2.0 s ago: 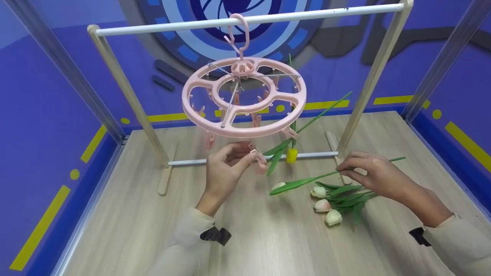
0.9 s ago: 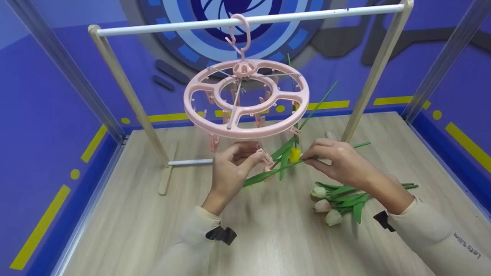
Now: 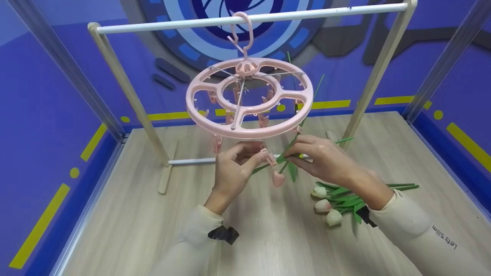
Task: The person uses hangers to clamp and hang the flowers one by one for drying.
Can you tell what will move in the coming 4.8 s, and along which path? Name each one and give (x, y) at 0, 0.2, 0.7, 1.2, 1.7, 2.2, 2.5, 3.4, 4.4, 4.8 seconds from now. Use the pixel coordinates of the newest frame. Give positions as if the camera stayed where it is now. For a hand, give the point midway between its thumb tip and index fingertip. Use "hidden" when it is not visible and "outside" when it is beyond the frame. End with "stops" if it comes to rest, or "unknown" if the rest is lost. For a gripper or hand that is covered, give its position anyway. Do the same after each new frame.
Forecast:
white tulip: (276, 162) (275, 162) (274, 162) (273, 162) (275, 160) (277, 158) (278, 158) (287, 148) (293, 140) (293, 140)
left hand: (268, 153) (267, 153) (267, 152) (255, 147) (216, 139) (229, 139) (229, 141) (249, 151) (265, 156) (264, 157)
right hand: (289, 163) (288, 164) (286, 164) (287, 164) (291, 162) (294, 160) (294, 160) (303, 152) (325, 146) (344, 152)

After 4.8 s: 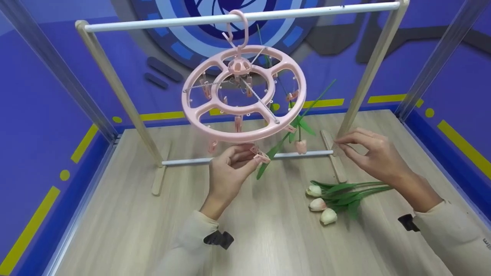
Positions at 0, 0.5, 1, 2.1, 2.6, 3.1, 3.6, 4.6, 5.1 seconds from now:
white tulip: (351, 186) (351, 186) (351, 186) (352, 184) (349, 179) (342, 180) (327, 185) (292, 179) (280, 175)
right hand: (339, 150) (355, 157) (362, 170) (368, 185) (367, 181) (357, 180) (341, 181) (305, 173) (296, 169)

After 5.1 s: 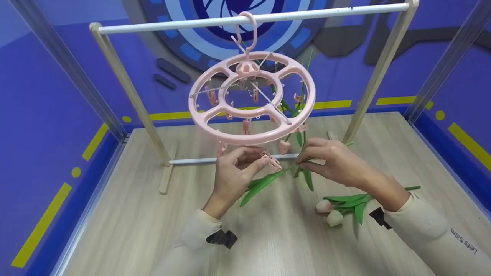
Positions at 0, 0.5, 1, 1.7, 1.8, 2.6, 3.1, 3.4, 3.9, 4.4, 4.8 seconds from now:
white tulip: (282, 172) (275, 167) (275, 167) (275, 165) (275, 165) (281, 162) (286, 160) (288, 159) (290, 157) (293, 156) (291, 153)
left hand: (269, 159) (269, 159) (269, 158) (268, 154) (267, 153) (230, 146) (229, 145) (236, 148) (239, 150) (238, 148) (244, 152)
right hand: (301, 169) (293, 166) (291, 166) (291, 166) (291, 166) (297, 163) (303, 161) (304, 161) (307, 160) (311, 158) (312, 155)

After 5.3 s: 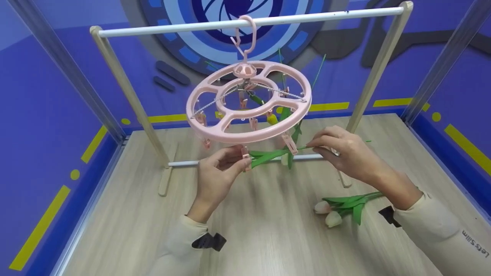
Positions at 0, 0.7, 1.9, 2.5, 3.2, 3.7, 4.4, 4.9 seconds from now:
white tulip: (293, 150) (297, 139) stops
pink and white tulip: (355, 200) (355, 200) (355, 200) (355, 200) (356, 199) (357, 193) (350, 183) (333, 185)
right hand: (313, 154) (319, 160) (362, 174) (371, 188) (374, 196) (375, 192) (368, 184) (348, 184)

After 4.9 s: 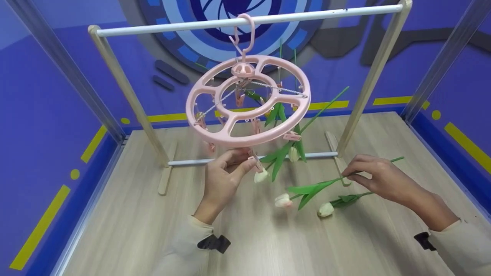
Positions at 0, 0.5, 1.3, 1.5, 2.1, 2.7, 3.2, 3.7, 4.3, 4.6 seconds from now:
pink and white tulip: (331, 182) (309, 180) (285, 173) (282, 172) (278, 169) (276, 170) (275, 169) (284, 165) stops
left hand: (256, 159) (260, 159) (265, 161) (266, 161) (266, 160) (266, 161) (262, 157) (226, 153) (231, 155) (232, 156)
right hand: (347, 182) (325, 178) (299, 172) (295, 172) (288, 170) (287, 172) (286, 170) (298, 168) (302, 167) (302, 166)

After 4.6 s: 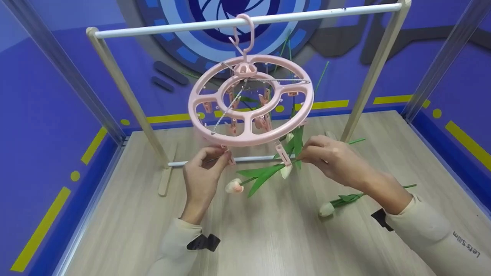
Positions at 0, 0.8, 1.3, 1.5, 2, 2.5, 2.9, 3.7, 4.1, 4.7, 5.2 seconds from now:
pink and white tulip: (287, 163) (293, 159) (295, 155) (296, 152) (301, 148) (295, 145) stops
left hand: (231, 155) (247, 165) (256, 168) stops
right hand: (302, 165) (308, 162) (309, 159) (310, 158) (307, 158) (312, 162) (325, 161) (356, 169) (363, 177) (370, 190) (376, 198)

